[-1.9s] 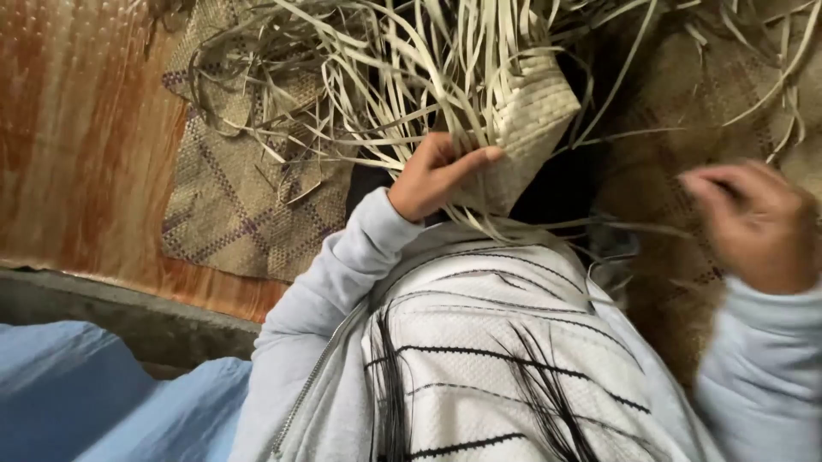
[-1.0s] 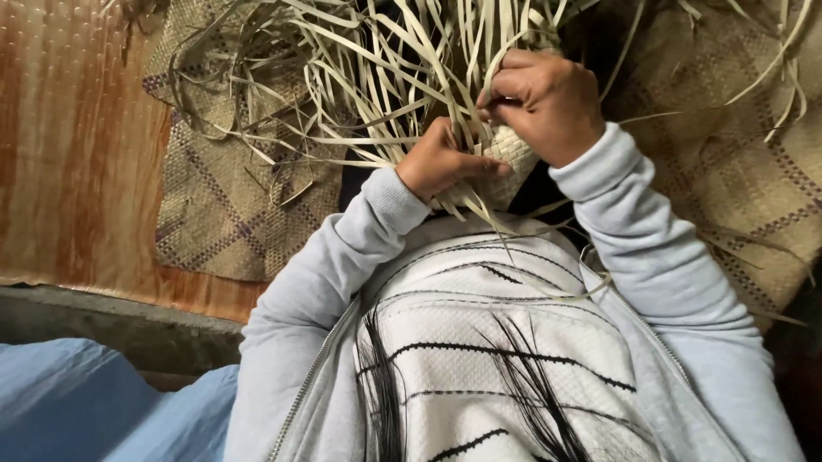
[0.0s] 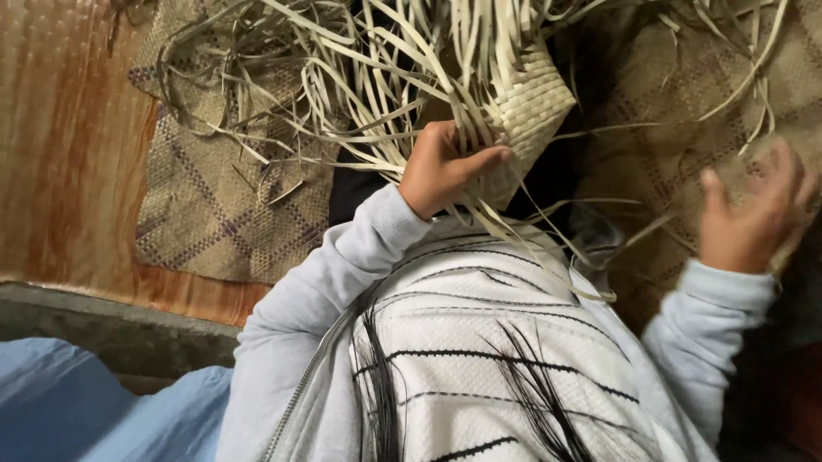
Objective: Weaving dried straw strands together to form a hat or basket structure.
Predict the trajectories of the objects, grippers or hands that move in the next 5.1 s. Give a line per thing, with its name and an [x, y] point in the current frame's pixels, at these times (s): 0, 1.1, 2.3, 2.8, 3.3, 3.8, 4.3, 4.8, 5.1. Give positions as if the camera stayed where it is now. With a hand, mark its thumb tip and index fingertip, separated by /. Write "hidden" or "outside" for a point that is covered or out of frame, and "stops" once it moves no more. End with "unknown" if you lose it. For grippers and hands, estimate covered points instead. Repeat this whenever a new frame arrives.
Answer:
partly woven straw piece with loose strands: [509, 118] [499, 127] [501, 131] [503, 135] [493, 141] [498, 137] [504, 120] stops
left hand: [504, 155]/[501, 144] [488, 156]/[481, 155] [489, 148]/[488, 122] [492, 172]/[487, 160] [485, 171]/[490, 137] [503, 187]/[506, 182] [489, 135]/[493, 159] [496, 137]/[495, 159] [487, 131]/[490, 151]
right hand: [706, 181]/[776, 139] [493, 102]/[494, 105] [507, 126]/[504, 115] [508, 121]/[500, 115] [480, 117]/[482, 111] [461, 56]/[485, 52] [492, 139]/[496, 123] [503, 134]/[495, 120] [482, 154]/[488, 146]

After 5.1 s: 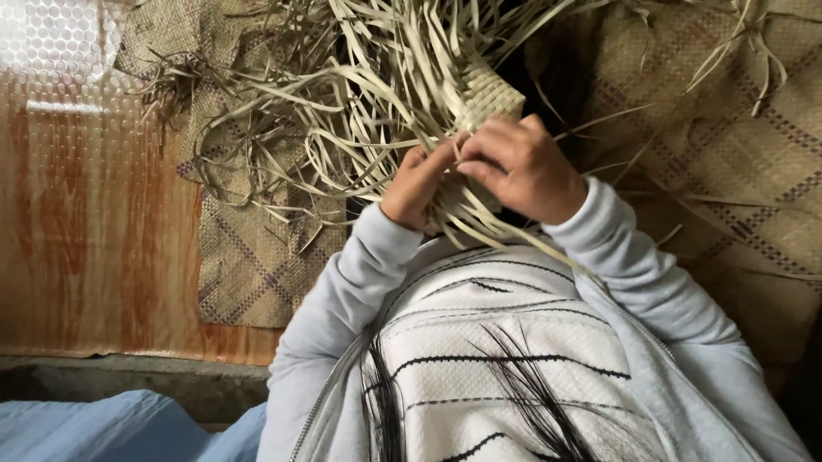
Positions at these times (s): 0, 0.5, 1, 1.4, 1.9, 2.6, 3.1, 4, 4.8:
partly woven straw piece with loose strands: [471, 128] [480, 136] [485, 142] [492, 135] [496, 128] [471, 136] [463, 136] [458, 143] [454, 144]
left hand: [457, 145]/[468, 161] [477, 161]/[468, 172] [494, 158]/[481, 155] [501, 145]/[486, 142] [382, 179]/[395, 159] [423, 172]/[423, 166] [451, 156]/[451, 149] [435, 179]/[440, 184] [415, 186]/[424, 186]
right hand: [459, 167]/[462, 158] [408, 256]/[397, 256] [389, 274]/[396, 272] [320, 327]/[330, 332] [412, 199]/[375, 237] [475, 151]/[499, 78] [483, 138]/[496, 87] [461, 131]/[461, 116] [434, 175]/[434, 165]

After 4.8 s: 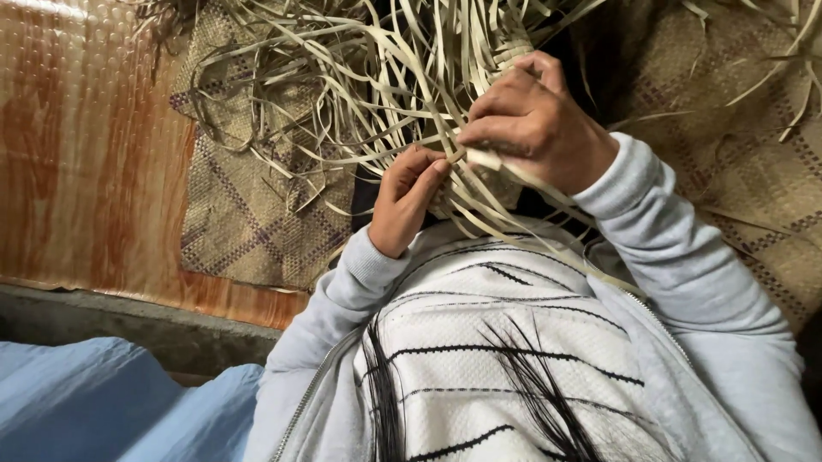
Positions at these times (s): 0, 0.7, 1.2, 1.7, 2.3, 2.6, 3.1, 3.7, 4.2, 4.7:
partly woven straw piece with loose strands: [491, 126] [492, 128] [503, 126] [500, 125] [505, 124] [506, 123] [505, 124] [501, 127] [500, 128] [511, 124]
left hand: [442, 165]/[451, 166] [444, 181]/[451, 169] [460, 168]/[465, 173] [459, 174]/[467, 167] [474, 173]/[481, 164] [465, 167]/[479, 155] [469, 161]/[476, 163] [472, 146]/[481, 132] [467, 149]/[477, 127] [479, 160]/[484, 147]
right hand: [464, 155]/[466, 145] [446, 171]/[462, 165] [472, 185]/[470, 182] [458, 146]/[465, 148] [467, 139]/[475, 133] [462, 140]/[472, 132] [504, 190]/[497, 180] [477, 122]/[479, 110] [487, 135]/[493, 130] [519, 148]/[516, 146]

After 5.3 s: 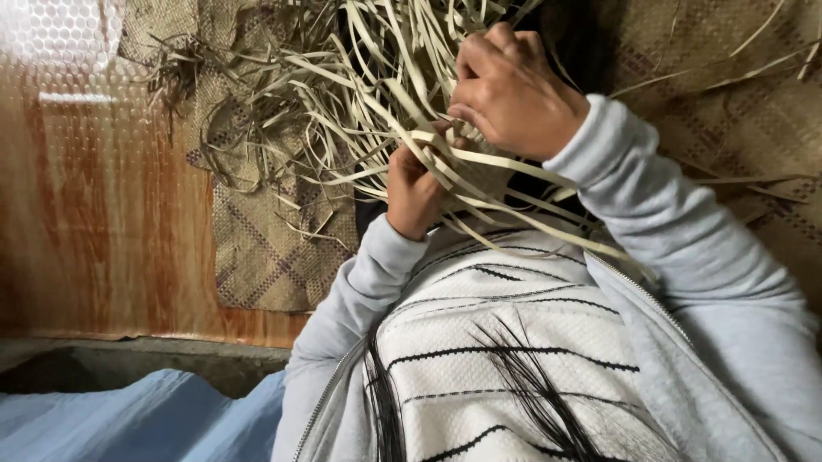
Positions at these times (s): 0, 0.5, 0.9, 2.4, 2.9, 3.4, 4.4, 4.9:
partly woven straw piece with loose strands: [473, 131] [480, 141] [477, 131] [474, 116] [474, 113] [465, 122] hidden hidden
left hand: [458, 160]/[448, 125] [462, 141]/[469, 121] [447, 142]/[459, 122] [456, 115]/[465, 119] [472, 126]/[460, 137] [484, 80]/outside unknown
right hand: [451, 105]/[464, 104] [443, 115]/[457, 113] [437, 104]/[449, 102] [435, 157]/[454, 138] unknown

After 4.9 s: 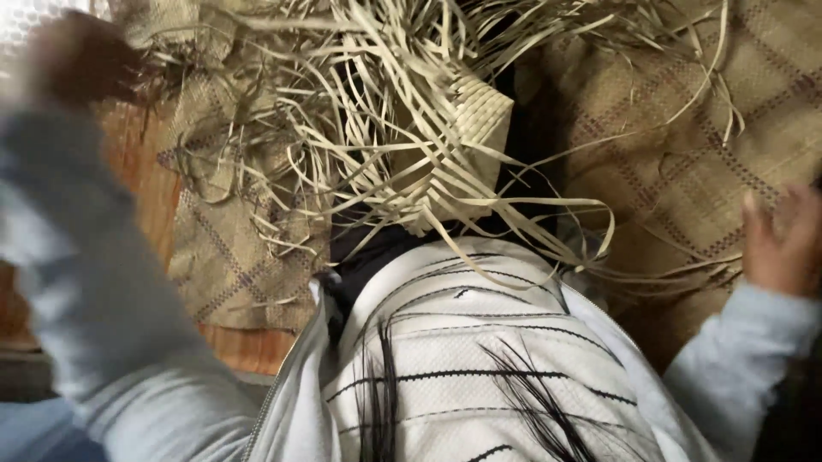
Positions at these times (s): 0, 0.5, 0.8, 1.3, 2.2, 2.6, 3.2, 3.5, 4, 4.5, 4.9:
partly woven straw piece with loose strands: hidden [454, 140] [460, 137] [449, 131] [395, 97] [430, 94] [421, 95] [423, 96] [435, 105] [440, 109] [432, 106]
right hand: [743, 208]/[776, 187] [467, 158]/[469, 171] [477, 166]/[480, 181] [443, 192]/[438, 195] [665, 250]/[674, 191] [451, 173]/[463, 113] [451, 194]/[455, 139] [440, 84]/[434, 79] [432, 90]/[431, 83] [421, 78]/[423, 76] [429, 65]/[423, 64]

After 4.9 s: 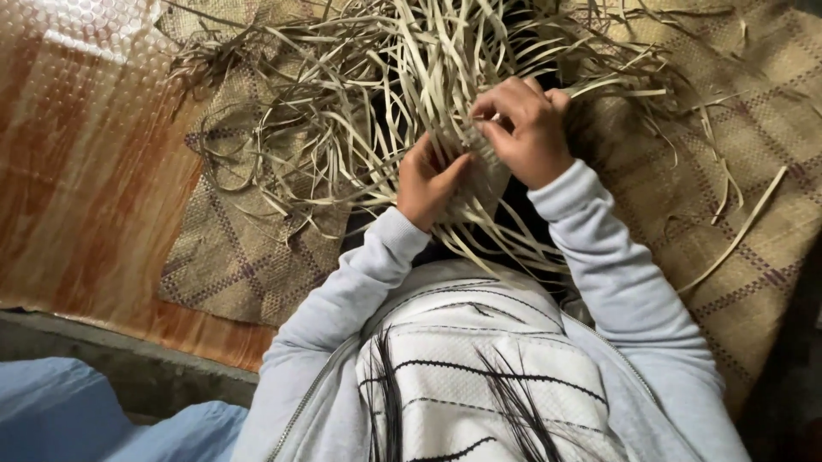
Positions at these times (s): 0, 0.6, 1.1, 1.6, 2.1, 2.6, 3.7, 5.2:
partly woven straw piece with loose strands: [473, 151] [462, 153] [489, 157] [485, 160] [478, 156] [470, 164] [458, 159] [460, 159]
left hand: [471, 161]/[459, 151] [466, 151]/[452, 136] [481, 157]/[474, 147] [378, 259]/[372, 263] [468, 158]/[456, 156] [460, 193]/[458, 167] [375, 170]/[354, 142] [433, 192]/[439, 205]
right hand: [474, 118]/[471, 115] [465, 136]/[463, 137] [329, 273]/[330, 279] [469, 198]/[458, 197] [502, 177]/[496, 170] [474, 166]/[458, 156] [508, 146]/[504, 135] [457, 186]/[452, 173]

